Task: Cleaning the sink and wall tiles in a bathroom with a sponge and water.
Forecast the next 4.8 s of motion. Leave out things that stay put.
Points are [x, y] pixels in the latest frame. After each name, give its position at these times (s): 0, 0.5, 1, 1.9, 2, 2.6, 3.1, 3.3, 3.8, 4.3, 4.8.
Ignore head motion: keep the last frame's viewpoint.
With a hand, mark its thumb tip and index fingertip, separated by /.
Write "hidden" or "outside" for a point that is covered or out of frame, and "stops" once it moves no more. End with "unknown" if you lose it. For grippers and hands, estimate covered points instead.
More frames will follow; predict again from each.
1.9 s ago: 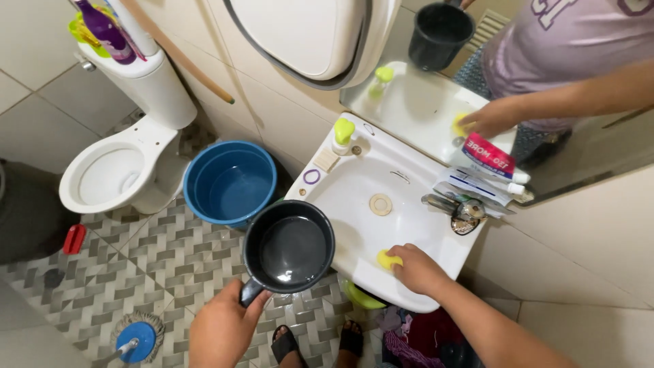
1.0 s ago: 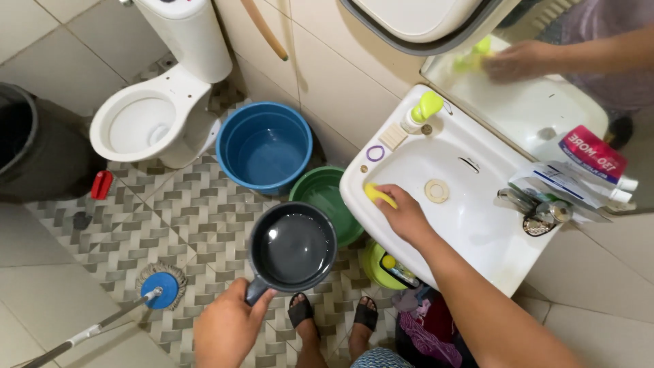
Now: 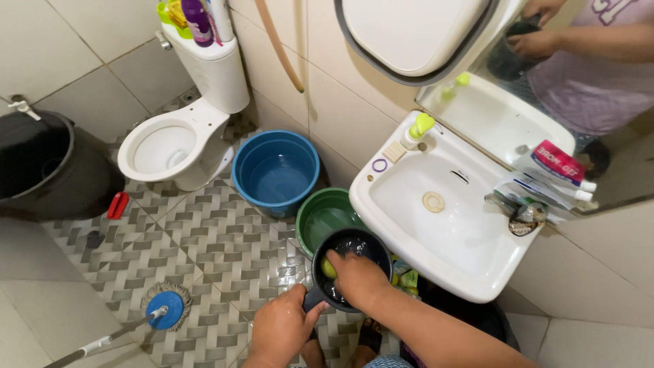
black plastic water dipper: [350, 269] [388, 253] [380, 241] [336, 259] [331, 257] [275, 262] [205, 289] [218, 312] outside outside outside
round yellow sponge: [330, 266] [378, 244] [447, 245] [407, 218] [398, 215] [329, 222] [235, 273] [217, 297] outside outside outside
left hand: [325, 306]/[302, 301] [361, 288]/[335, 283] [359, 277]/[333, 282] [327, 301]/[306, 313] [322, 299]/[302, 311] [263, 306]/[243, 317] [179, 334]/[156, 341] [192, 352]/[168, 355] outside outside outside
right hand: [341, 281]/[332, 254] [384, 252]/[385, 238] [447, 249]/[455, 238] [403, 219]/[405, 213] [395, 216]/[396, 208] [335, 215]/[331, 212] [232, 282]/[241, 266] [221, 311]/[222, 289] outside/[298, 353] outside outside

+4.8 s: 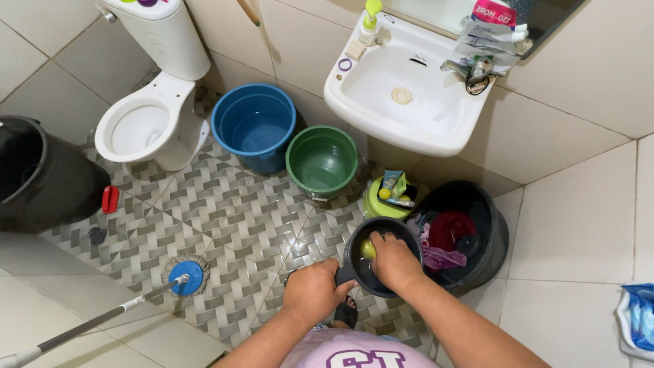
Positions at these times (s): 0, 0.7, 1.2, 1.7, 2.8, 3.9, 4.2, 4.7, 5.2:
black plastic water dipper: [383, 257] [385, 258] [385, 259] [387, 254] [285, 199] [37, 108] outside outside outside
round yellow sponge: [369, 249] [370, 252] [370, 250] [363, 253] [289, 170] [142, 57] [117, 38] [104, 37] [89, 47]
left hand: [355, 286]/[332, 281] [358, 288]/[335, 284] [358, 289]/[334, 284] [357, 287]/[335, 282] [271, 232]/[248, 239] [37, 126]/[41, 143] [12, 107]/[12, 123] [9, 96]/[5, 105] outside
right hand: [379, 262]/[373, 237] [384, 260]/[373, 240] [381, 259]/[374, 245] [364, 269]/[368, 236] [280, 172]/[294, 175] [140, 26]/[130, 45] [117, 10]/[107, 28] [105, 11]/[98, 27] [89, 21]/[85, 37]

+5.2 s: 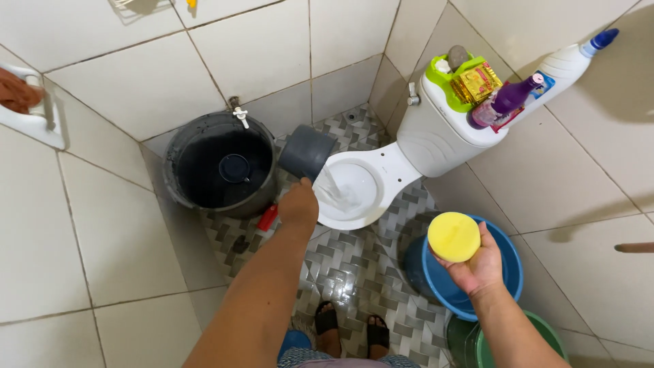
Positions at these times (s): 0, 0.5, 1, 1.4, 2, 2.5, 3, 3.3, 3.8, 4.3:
black plastic water dipper: [308, 153] [292, 141] [207, 187] [185, 171] [208, 170] [230, 187] [253, 172] [236, 138] [173, 100] [65, 154]
round yellow sponge: [454, 237] [409, 213] [330, 180] [294, 140] [276, 151] [290, 170] [294, 165] [275, 136] [195, 92] [83, 129]
left hand: [310, 190]/[305, 189] [298, 177]/[288, 176] [205, 210]/[201, 220] [189, 189]/[181, 198] [208, 180]/[202, 185] [235, 203]/[231, 197] [241, 182]/[237, 190] [229, 157]/[221, 166] [159, 131]/[152, 140] [82, 199]/[79, 209]
right hand: [483, 222]/[451, 217] [434, 196]/[407, 195] [343, 157]/[327, 164] [303, 119]/[290, 128] [286, 138]/[277, 142] [296, 159]/[292, 163] [302, 153]/[298, 155] [285, 121]/[279, 126] [204, 63]/[192, 80] [71, 103]/[65, 125]

